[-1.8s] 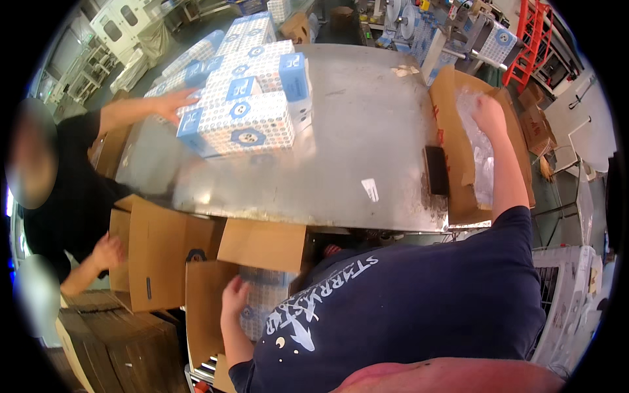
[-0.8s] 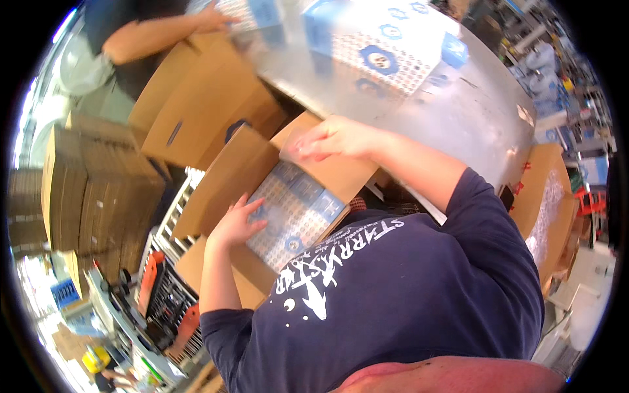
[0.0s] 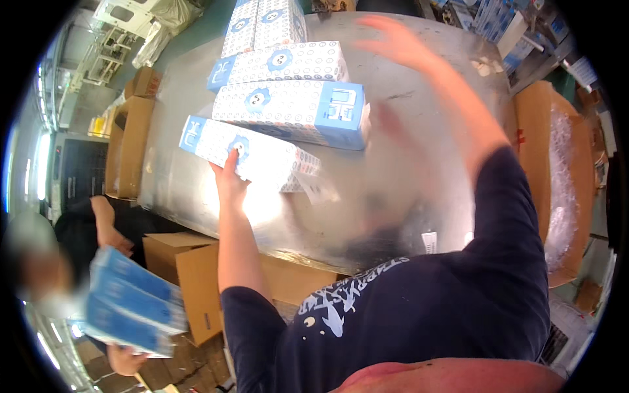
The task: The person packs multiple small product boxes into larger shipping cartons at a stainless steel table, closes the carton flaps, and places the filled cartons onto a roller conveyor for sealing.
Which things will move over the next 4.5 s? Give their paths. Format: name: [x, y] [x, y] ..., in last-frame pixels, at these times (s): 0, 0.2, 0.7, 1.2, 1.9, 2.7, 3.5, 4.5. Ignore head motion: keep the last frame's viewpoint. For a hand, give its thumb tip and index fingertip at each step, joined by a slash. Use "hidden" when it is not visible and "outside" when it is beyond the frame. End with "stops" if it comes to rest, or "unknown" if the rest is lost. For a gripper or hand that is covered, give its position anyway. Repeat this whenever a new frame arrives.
brown cardboard shipping carton: [280, 295] [280, 295] [280, 295] [280, 295] [280, 295] [272, 321] [245, 366] outside
three blue and white product packs: [275, 110] [269, 128] [306, 222] [285, 338] [292, 334] [259, 336] hidden hidden
left hand: [239, 151]/[221, 141] [244, 168]/[234, 156] [287, 292]/[277, 259] [261, 356]/[246, 345] [268, 391]/[262, 380] [288, 351]/[261, 360] [234, 376]/[224, 377] [273, 386]/[261, 392]
right hand: [372, 46]/[372, 26] [303, 88]/[305, 76] [369, 163]/[356, 166] [332, 375]/[315, 358] [272, 321]/[270, 303] [217, 336]/[213, 327] [237, 348]/[223, 336] [329, 307]/[332, 295]

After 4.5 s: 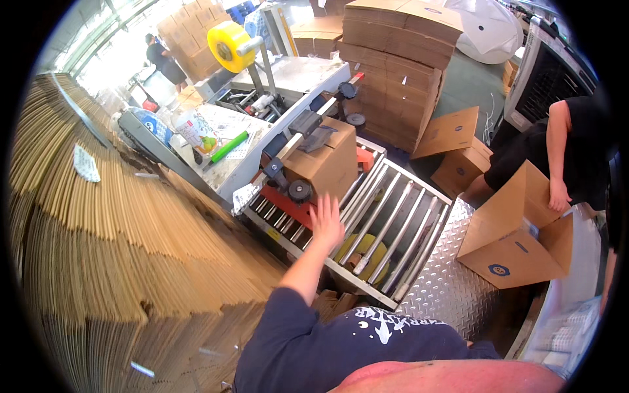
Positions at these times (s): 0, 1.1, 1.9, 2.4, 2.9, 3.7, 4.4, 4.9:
brown cardboard shipping carton: hidden [329, 324] [330, 338] [341, 382] [490, 369] [519, 308] [482, 318] [478, 300]
left hand: [339, 227]/[332, 202] [311, 347]/[292, 328] [321, 353]/[318, 345] [331, 382]/[326, 374] [511, 335]/[517, 315] [489, 308]/[505, 262] [458, 306]/[462, 265] [403, 295]/[402, 297]
right hand: [415, 333]/[420, 335] [444, 366]/[445, 364] [431, 361]/[432, 356] [436, 373]/[441, 356] outside/[517, 392] [558, 316]/[560, 300] [530, 313]/[537, 301] [536, 325]/[525, 320]

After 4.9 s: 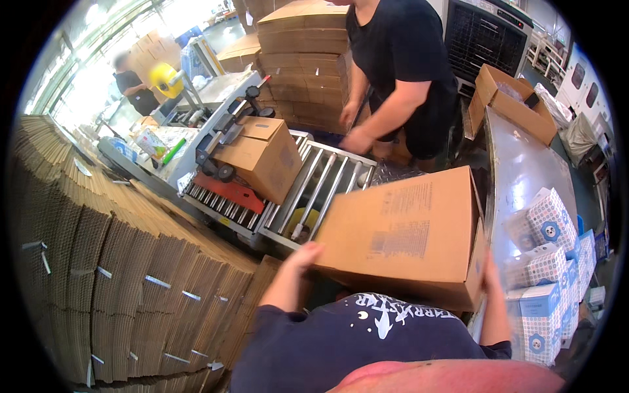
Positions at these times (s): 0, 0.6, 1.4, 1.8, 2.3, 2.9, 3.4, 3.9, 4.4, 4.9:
brown cardboard shipping carton: [403, 236] [411, 243] [407, 242] [385, 224] [445, 245] stops
three blue and white product packs: hidden hidden [560, 297] [560, 284] [547, 285] [548, 321] [569, 270] [431, 275] [381, 235] [406, 238]
left hand: [325, 244]/[327, 247] [352, 254]/[360, 234] [355, 246]/[353, 221] [327, 238]/[333, 216] [423, 272]/[421, 261] [512, 288]/[513, 281] [483, 265]/[496, 251] [410, 241]/[410, 234] [344, 240]/[368, 229] [360, 236]/[368, 225]
right hand: [488, 250]/[476, 250] [483, 250]/[481, 236] [536, 318]/[554, 290] [553, 262]/[561, 262] [555, 292]/[569, 278] [532, 339]/[532, 330] [516, 327]/[535, 308] [495, 340]/[511, 321] outside outside

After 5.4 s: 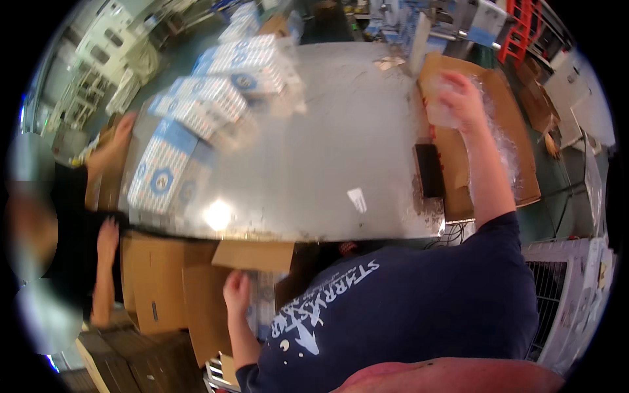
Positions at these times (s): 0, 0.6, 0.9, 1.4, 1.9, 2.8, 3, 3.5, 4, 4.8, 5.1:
brown cardboard shipping carton: [241, 300] [226, 275] [226, 275] [226, 275] [226, 275] [226, 275] [226, 275] [226, 275] [226, 275] [273, 286] [264, 288]
small clear plastic pieces: [442, 103] [217, 270] [216, 276] hidden hidden hidden hidden hidden hidden hidden hidden
small clear plastic piece: hidden [212, 254] [212, 246] [346, 71] hidden hidden hidden hidden hidden hidden hidden
three blue and white product packs: [246, 65] [246, 65] [246, 65] [246, 65] [239, 96] [256, 119] [259, 158] [216, 160] [270, 263] [276, 281] [276, 281]
left hand: [246, 278]/[242, 272] [216, 282]/[206, 267] [218, 282]/[207, 274] [253, 298]/[244, 289] [206, 134]/[198, 119] [214, 157]/[206, 124] [211, 189]/[207, 182] [189, 224]/[163, 205] [269, 274]/[245, 265] [293, 341]/[278, 354] [331, 308]/[306, 294]
right hand: [439, 95]/[438, 75] [207, 249]/[210, 250] [209, 243]/[207, 239] [347, 70]/[346, 65] [449, 87]/[455, 76] [277, 107]/[258, 105] [312, 109]/[308, 103] [269, 104]/[254, 104] [276, 187]/[273, 187] [277, 204]/[275, 201] [286, 250]/[269, 254]

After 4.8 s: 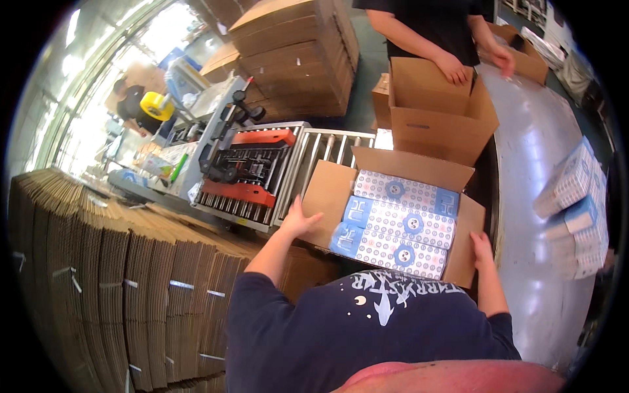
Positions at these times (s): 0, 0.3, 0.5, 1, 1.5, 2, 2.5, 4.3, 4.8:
brown cardboard shipping carton: [395, 218] [405, 215] [400, 205] [364, 183] [256, 141] [238, 134] [176, 139] hidden hidden
left hand: [321, 224]/[307, 203] [357, 280]/[377, 253] [383, 233]/[379, 192] [368, 176]/[367, 166] [284, 152]/[273, 138] [287, 154]/[273, 141] [122, 230]/[151, 215] unknown
right hand: [472, 232]/[473, 229] [429, 238]/[427, 217] [438, 156]/[438, 147] [437, 207]/[450, 199] [326, 149]/[339, 140] [294, 132]/[302, 126] [402, 246]/[409, 246] [397, 281]/[400, 274] [428, 239]/[413, 210]

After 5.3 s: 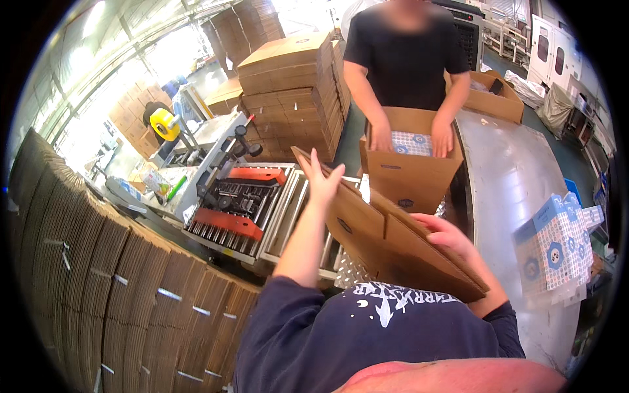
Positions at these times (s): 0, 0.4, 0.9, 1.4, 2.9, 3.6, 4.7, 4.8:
brown cardboard shipping carton: [388, 234] [366, 173] [358, 168] [391, 201] [369, 193] [411, 235] [463, 231] [463, 231]
three blue and white product packs: hidden hidden hidden [548, 248] [548, 248] [548, 248] [523, 270] [519, 283]
left hand: [340, 169]/[313, 150] [327, 176]/[328, 139] [314, 171]/[312, 142] [355, 246]/[347, 237] [362, 247]/[380, 232] [340, 239]/[326, 218] [498, 262]/[498, 252] [496, 266]/[495, 259]
right hand: [429, 239]/[409, 220] [441, 197]/[432, 177] [449, 199]/[444, 196] [409, 217]/[395, 215] [436, 187]/[432, 168] [439, 272]/[449, 263] [542, 290]/[550, 282] [540, 295]/[539, 293]

